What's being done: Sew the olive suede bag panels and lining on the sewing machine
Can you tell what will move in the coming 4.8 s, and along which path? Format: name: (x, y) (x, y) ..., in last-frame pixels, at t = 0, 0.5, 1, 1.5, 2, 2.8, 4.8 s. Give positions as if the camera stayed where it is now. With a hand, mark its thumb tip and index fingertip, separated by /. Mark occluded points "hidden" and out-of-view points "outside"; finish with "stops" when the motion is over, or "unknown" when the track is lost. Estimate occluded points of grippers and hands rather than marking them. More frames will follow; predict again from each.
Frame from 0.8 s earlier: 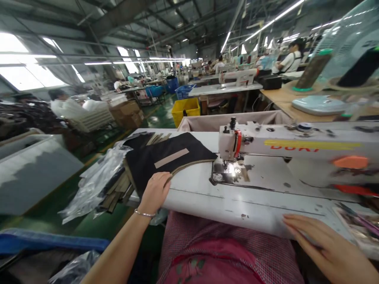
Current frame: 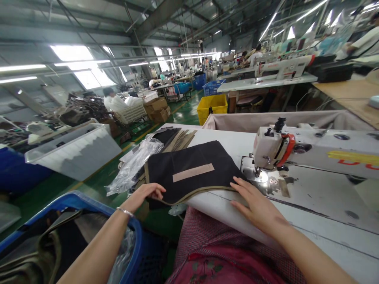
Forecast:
olive suede bag panel with black lining: (192, 171) (210, 206) (221, 215) (221, 226) (254, 241) (292, 262) hidden
left hand: (159, 185)/(165, 189) (195, 182)/(197, 174) (215, 188)/(215, 187) (220, 211)/(227, 191) (262, 230)/(273, 208) (307, 209)/(302, 212) (190, 161)/(192, 161)
right hand: (235, 202)/(232, 188) (234, 210)/(231, 196) (240, 203)/(241, 190) (241, 273)/outside outside/(309, 271) outside unknown

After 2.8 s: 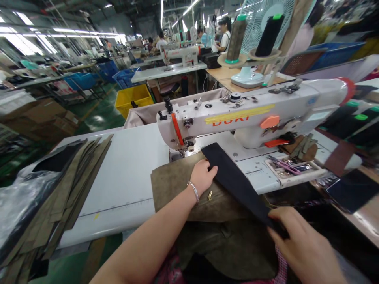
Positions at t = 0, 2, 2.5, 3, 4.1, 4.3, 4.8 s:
olive suede bag panel with black lining: (216, 213) hidden hidden (206, 191) (222, 193) (219, 190) (215, 186)
olive suede strip: hidden hidden (64, 178) (102, 184) (189, 197) (188, 196) (186, 194)
left hand: (216, 167)/(215, 171) (108, 180)/(113, 178) (69, 185)/(62, 187) (101, 179)/(99, 181) (181, 175)/(189, 167) (183, 180)/(190, 171) (182, 178)/(188, 169)

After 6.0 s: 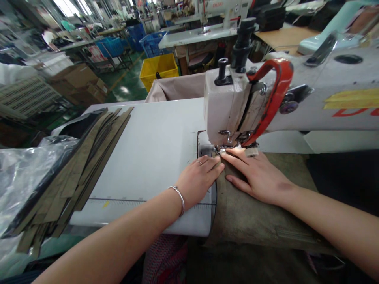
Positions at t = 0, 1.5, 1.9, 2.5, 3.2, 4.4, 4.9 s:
olive suede bag panel with black lining: (272, 217) (272, 232) outside (295, 245) (303, 260) (293, 253) (289, 242)
olive suede strip: (220, 209) (216, 225) outside outside outside (213, 203) (229, 243)
left hand: (215, 176)/(225, 167) (223, 233)/(224, 232) outside outside (226, 257)/(222, 222) (228, 216)/(228, 215) (229, 246)/(236, 228)

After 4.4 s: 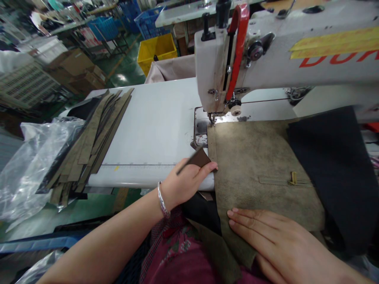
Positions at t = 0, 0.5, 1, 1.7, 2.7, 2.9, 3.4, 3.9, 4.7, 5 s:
olive suede bag panel with black lining: (264, 185) (263, 182) (262, 172) (252, 160) (245, 166) (242, 166) (220, 170) (222, 167) (221, 167) (221, 163)
olive suede strip: (204, 158) (217, 188) (218, 184) (221, 176) (210, 164) (210, 164) (210, 164) (212, 141) (202, 150) (208, 144)
left hand: (216, 164)/(218, 170) (217, 190)/(224, 179) (213, 178)/(221, 167) (212, 152)/(220, 143) (187, 202)/(185, 190) (174, 200)/(177, 205) (184, 115)/(182, 106) (222, 180)/(215, 145) (200, 181)/(176, 151) (184, 166)/(197, 151)
right hand: (259, 241)/(232, 228) (253, 237)/(232, 227) unknown

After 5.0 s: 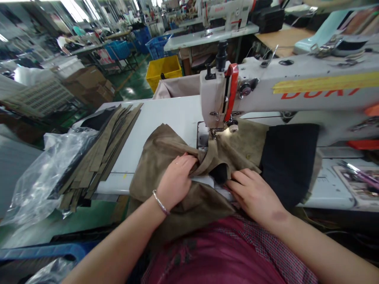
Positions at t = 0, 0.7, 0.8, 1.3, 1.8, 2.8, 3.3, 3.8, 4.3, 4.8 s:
olive suede bag panel with black lining: (222, 174) (223, 170) (222, 170) (222, 172) (223, 172) (223, 170) (221, 167) (218, 159) (212, 165) (223, 149)
olive suede strip: (210, 156) (209, 169) (208, 168) (210, 153) (211, 149) (215, 158) (213, 152) (214, 146) (214, 154) (213, 154)
left hand: (188, 176)/(200, 162) (197, 159)/(203, 151) (204, 166)/(216, 160) (215, 161)/(206, 171) (216, 158)/(209, 167) (212, 169)/(219, 167) (211, 162)/(218, 158) (211, 150)/(217, 147) (197, 206)/(202, 206) (202, 157)/(203, 147)
right hand: (230, 189)/(227, 189) (226, 193)/(216, 186) (227, 192)/(220, 190) (232, 192)/(220, 188) (230, 192)/(219, 187) (227, 189)/(223, 187) (227, 178)/(220, 175) (226, 165)/(221, 166) (225, 162)/(225, 166) (222, 164)/(217, 160)

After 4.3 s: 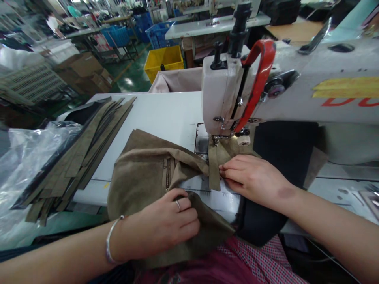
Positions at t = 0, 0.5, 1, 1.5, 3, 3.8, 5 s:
olive suede bag panel with black lining: (210, 180) (225, 161) (226, 160) (225, 159) (221, 161) (223, 161) (223, 164)
olive suede strip: (214, 166) (213, 166) (214, 159) (219, 160) (212, 167) (205, 156) (212, 148)
left hand: (190, 234)/(196, 232) (200, 171)/(202, 158) (205, 173)/(210, 168) (213, 167)/(215, 164) (206, 163)/(212, 153) (213, 160)/(214, 158) (218, 154)/(207, 166)
right hand: (227, 177)/(227, 181) (223, 179)/(218, 173) (225, 171)/(221, 173) (227, 164)/(221, 163) (218, 176)/(221, 181) (222, 181)/(213, 179) (224, 186)/(213, 181)

